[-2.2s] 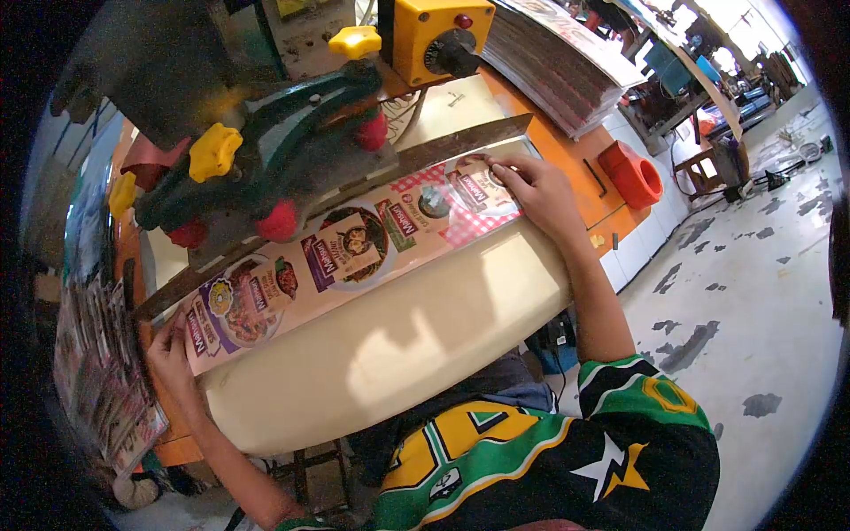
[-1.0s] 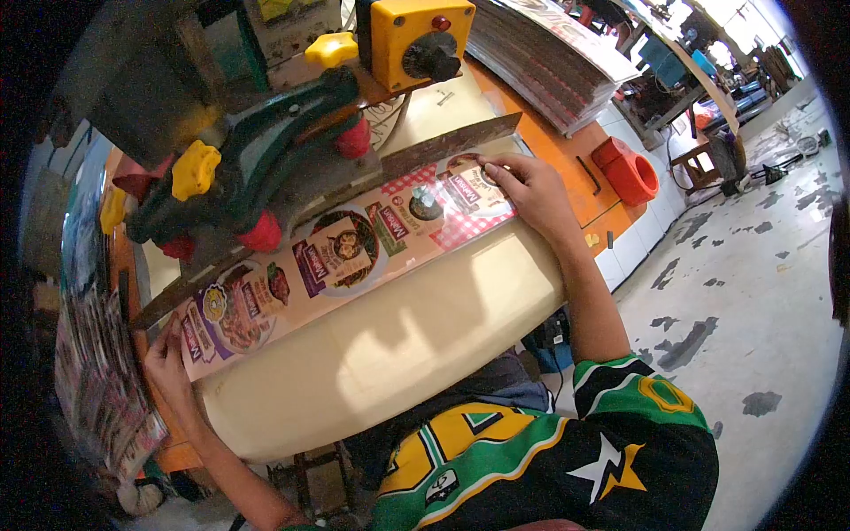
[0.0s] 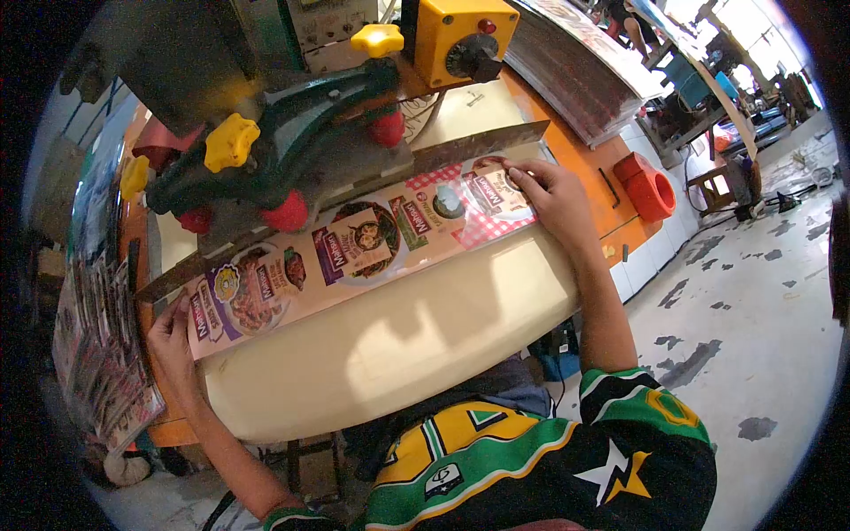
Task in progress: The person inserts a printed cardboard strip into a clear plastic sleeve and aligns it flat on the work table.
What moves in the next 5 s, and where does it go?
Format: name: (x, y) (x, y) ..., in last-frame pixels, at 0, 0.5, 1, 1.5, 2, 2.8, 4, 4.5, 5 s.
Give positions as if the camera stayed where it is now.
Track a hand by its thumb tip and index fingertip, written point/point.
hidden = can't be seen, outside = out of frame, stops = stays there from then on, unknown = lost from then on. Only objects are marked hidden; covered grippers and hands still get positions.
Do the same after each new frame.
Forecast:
printed cardboard strip in clear plastic sleeve: (367, 240) (366, 240) (366, 241) (366, 241) (366, 240) (363, 243) (333, 256) (362, 244) (363, 245)

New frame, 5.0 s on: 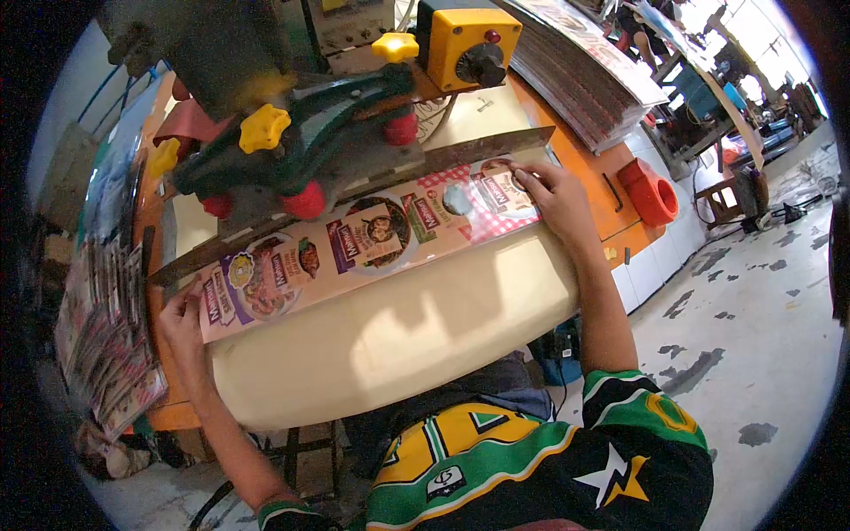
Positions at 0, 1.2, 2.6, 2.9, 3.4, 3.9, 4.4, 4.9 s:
printed cardboard strip in clear plastic sleeve: (375, 238) (342, 253) (364, 241) stops
left hand: (195, 291)/(195, 282) (204, 324)/(203, 315) stops
right hand: (520, 175)/(518, 168) (534, 202)/(527, 185) stops

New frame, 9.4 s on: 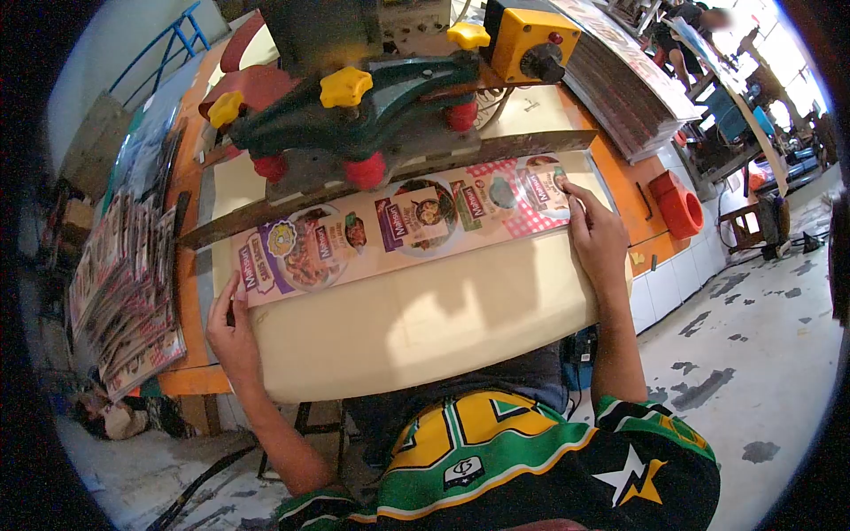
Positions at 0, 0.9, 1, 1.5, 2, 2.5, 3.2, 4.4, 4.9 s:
left hand: (240, 289)/(233, 274) (241, 288)/(236, 276) (242, 288)/(236, 275) (240, 287)/(235, 273) (241, 287)/(237, 271) (239, 289)/(233, 273) (240, 269)/(238, 250) stops
right hand: (574, 201)/(569, 185) (574, 200)/(568, 183) (574, 200)/(569, 182) (573, 200)/(569, 182) (576, 202)/(571, 185) (574, 200)/(575, 183) (562, 182)/(561, 166) stops

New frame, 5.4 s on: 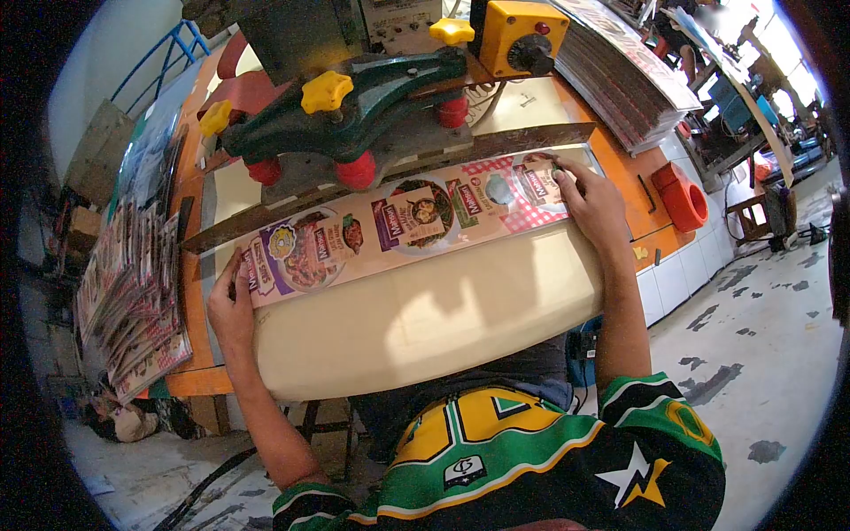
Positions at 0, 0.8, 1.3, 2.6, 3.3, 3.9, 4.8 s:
printed cardboard strip in clear plastic sleeve: (404, 222) (403, 221) (403, 221) (404, 220) (405, 221) (406, 220) (398, 198)
left hand: (242, 269)/(238, 252) (242, 266)/(237, 252) (242, 265)/(237, 253) (242, 267)/(236, 251) (240, 269)/(227, 262) (243, 268)/(228, 260) (232, 284)/(200, 256)
right hand: (560, 175)/(560, 163) (560, 174)/(561, 159) (561, 175)/(561, 160) (561, 176)/(560, 161) (562, 175)/(567, 163) (562, 174)/(567, 162) (577, 192)/(577, 171)

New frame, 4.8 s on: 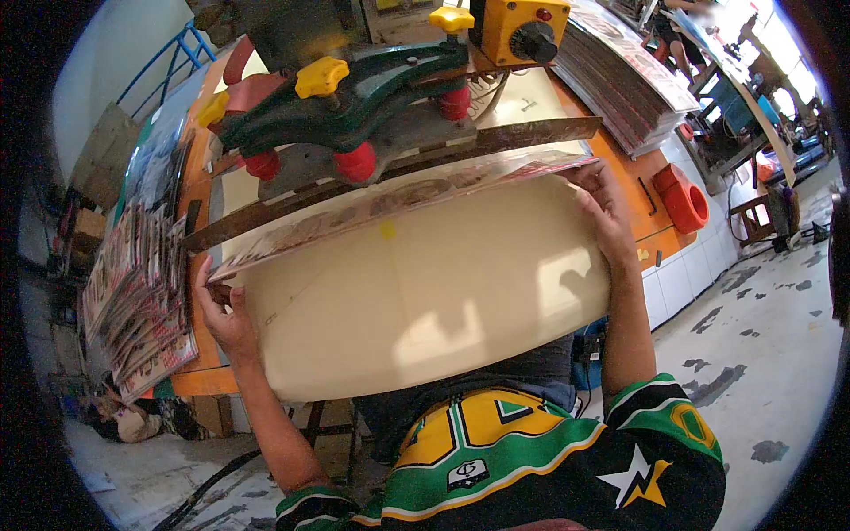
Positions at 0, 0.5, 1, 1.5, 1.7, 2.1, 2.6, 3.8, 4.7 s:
printed cardboard strip in clear plastic sleeve: (401, 202) (405, 211) (406, 212) (406, 214) (408, 214) (408, 213) (404, 212) (399, 214) (400, 253)
left hand: (239, 285)/(208, 258) (247, 280)/(226, 267) (245, 281)/(229, 268) (246, 282)/(230, 268) (243, 283)/(227, 271) (245, 281)/(229, 270) (243, 280)/(224, 271) (253, 310)/(231, 308) (217, 281)/(225, 287)
right hand: (576, 195)/(577, 175) (533, 214)/(543, 184) (529, 216)/(538, 183) (520, 221)/(528, 186) (510, 221)/(512, 191) (491, 229)/(487, 208) (483, 228)/(485, 205) (489, 232)/(496, 206) (554, 215)/(560, 193)

